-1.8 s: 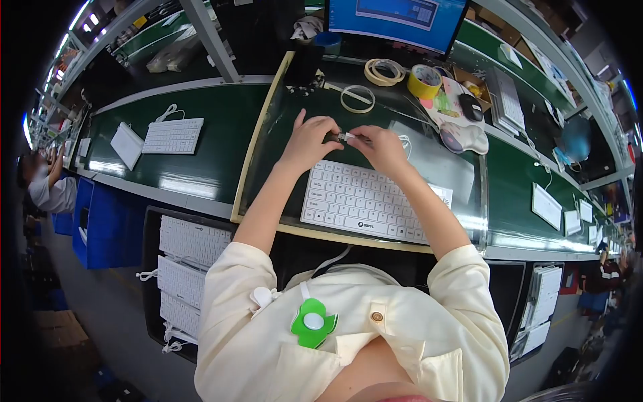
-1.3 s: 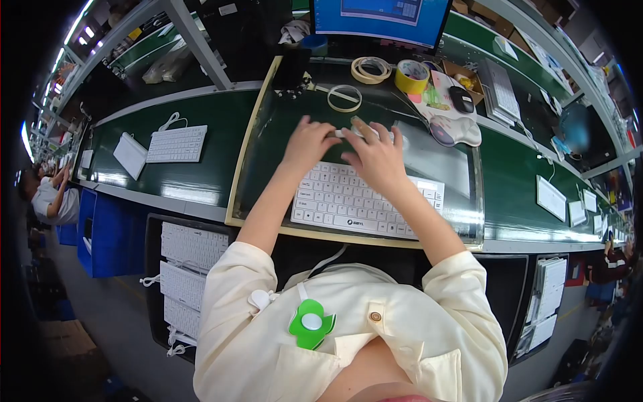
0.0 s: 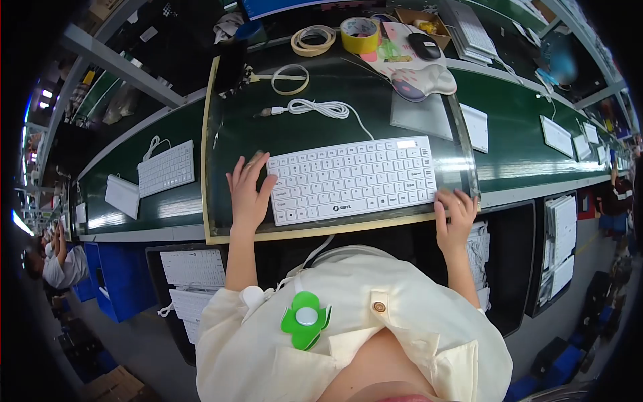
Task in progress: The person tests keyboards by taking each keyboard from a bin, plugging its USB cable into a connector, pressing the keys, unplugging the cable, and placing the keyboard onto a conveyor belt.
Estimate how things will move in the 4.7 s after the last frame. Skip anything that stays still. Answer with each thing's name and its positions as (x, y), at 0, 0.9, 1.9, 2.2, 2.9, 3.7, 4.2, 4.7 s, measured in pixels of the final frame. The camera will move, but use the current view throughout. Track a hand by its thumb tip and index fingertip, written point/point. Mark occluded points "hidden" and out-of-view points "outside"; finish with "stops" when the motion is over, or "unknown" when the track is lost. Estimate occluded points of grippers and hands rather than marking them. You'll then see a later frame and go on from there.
left hand: (277, 180)/(265, 156) (347, 200)/(347, 186) (346, 231)/(351, 202) (308, 218)/(299, 178) (249, 209)/(255, 202) (274, 129)/(271, 111) (271, 125)/(270, 109) (269, 126)/(269, 110)
right hand: (436, 204)/(439, 194) (311, 191)/(298, 175) (382, 170)/(387, 138) (327, 204)/(317, 175) (433, 182)/(437, 160) (416, 71)/(418, 55) (407, 52)/(416, 35) (406, 51)/(415, 35)

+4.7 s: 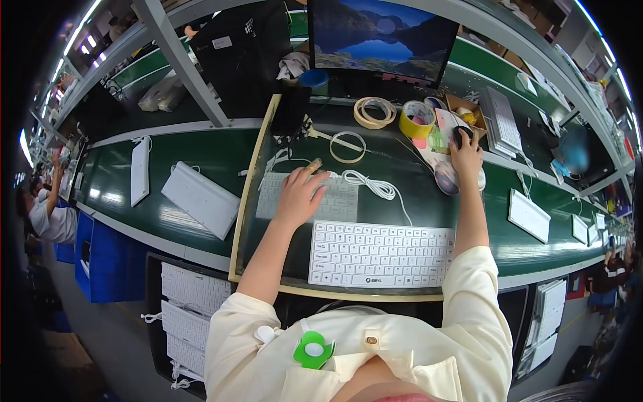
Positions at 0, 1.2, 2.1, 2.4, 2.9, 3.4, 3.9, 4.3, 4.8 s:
white keyboard with USB cable: (382, 255) (382, 255) (382, 267) (453, 260) (503, 248) (522, 254) stops
white keyboard with USB cable: (306, 198) (306, 198) (306, 198) (306, 198) (306, 198) (306, 198) (448, 229) (536, 251) (416, 261)
small USB socket connector: (320, 175) (320, 175) (335, 175) (314, 182) stops
left hand: (324, 189)/(327, 174) (283, 270)/(288, 265) (340, 186)/(339, 172) (300, 203)/(297, 183) (296, 229)/(294, 212) (296, 227)/(294, 213) (347, 344)/(360, 275) outside outside
right hand: (451, 143)/(462, 129) (438, 275)/(437, 267) (442, 251)/(439, 231) (506, 269)/(515, 255) (511, 251)/(517, 254) (469, 210)/(458, 207) (492, 234)/(485, 231) (551, 289)/(550, 281) (494, 274)/(489, 259)

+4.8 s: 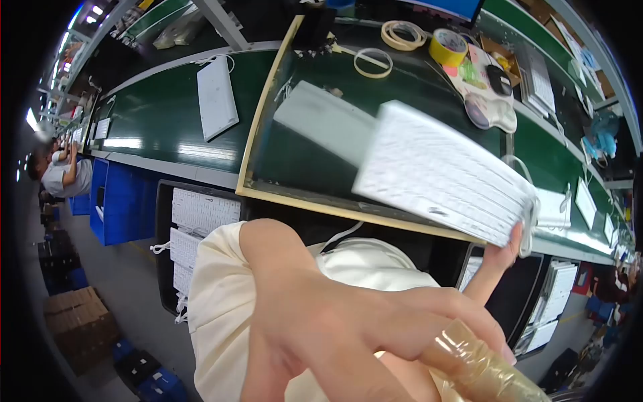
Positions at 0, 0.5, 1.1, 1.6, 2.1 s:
white keyboard with USB cable: (442, 173) (396, 201) (425, 206) (419, 209) (403, 205)
right hand: (518, 224)/(515, 207) (483, 206)/(501, 188) (503, 200)/(507, 184) (498, 191)/(503, 172) (447, 148)/(433, 126)

